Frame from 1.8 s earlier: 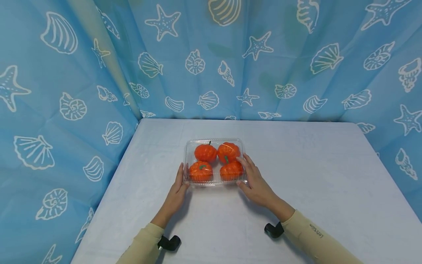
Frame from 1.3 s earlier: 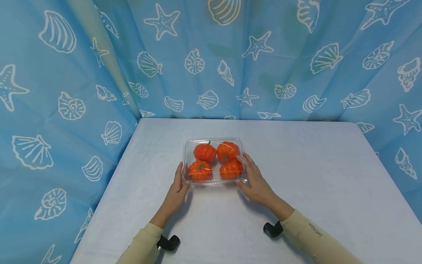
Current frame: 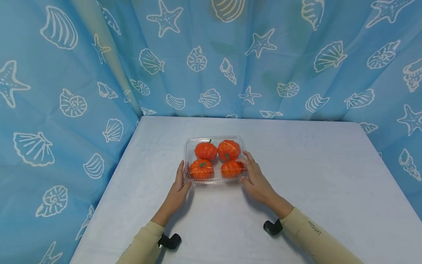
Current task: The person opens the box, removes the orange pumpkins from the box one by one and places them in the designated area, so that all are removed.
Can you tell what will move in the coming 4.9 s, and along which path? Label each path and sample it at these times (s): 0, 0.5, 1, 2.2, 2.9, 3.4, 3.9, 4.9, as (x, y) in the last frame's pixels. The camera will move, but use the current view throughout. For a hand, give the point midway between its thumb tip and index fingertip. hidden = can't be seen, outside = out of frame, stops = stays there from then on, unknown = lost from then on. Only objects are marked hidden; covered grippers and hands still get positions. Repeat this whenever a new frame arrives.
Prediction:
right hand: (242, 167) (242, 166) (242, 166) (243, 164) (245, 165) (245, 167) (245, 168) (247, 156)

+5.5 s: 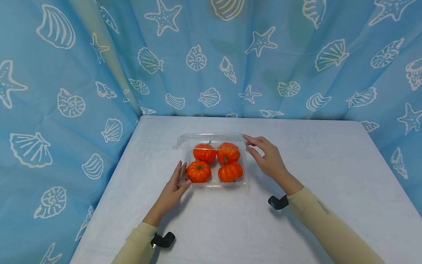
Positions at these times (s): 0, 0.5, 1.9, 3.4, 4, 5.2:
clear plastic clamshell box: (214, 158) (214, 154) (214, 148) (214, 153) stops
right hand: (247, 142) (247, 129) (247, 111) (243, 133) (244, 134) (237, 160)

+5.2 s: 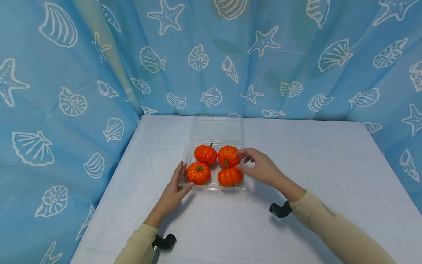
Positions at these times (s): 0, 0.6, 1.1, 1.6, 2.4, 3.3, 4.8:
right hand: (239, 160) (233, 171) (231, 177) (229, 176) (231, 179) (235, 174) (235, 171)

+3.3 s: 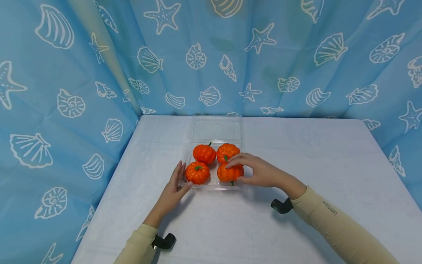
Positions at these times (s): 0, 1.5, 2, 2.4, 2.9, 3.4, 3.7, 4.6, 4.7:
small orange pumpkin: (230, 172) (231, 173) (231, 173) (232, 169) (236, 165) (243, 158) (248, 155) (265, 152) (265, 153)
right hand: (234, 173) (235, 169) (235, 169) (237, 164) (241, 159) (250, 153) (255, 149) (272, 147) (272, 148)

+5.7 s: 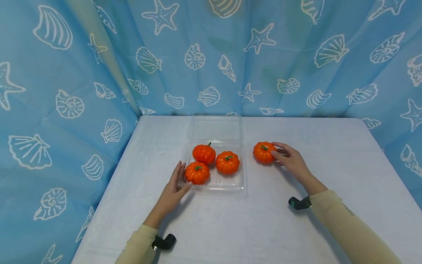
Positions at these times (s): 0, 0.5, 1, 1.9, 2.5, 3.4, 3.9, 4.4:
right hand: (272, 147) (273, 146) (274, 145) (258, 144) (239, 154) (228, 162) (227, 161) (232, 156)

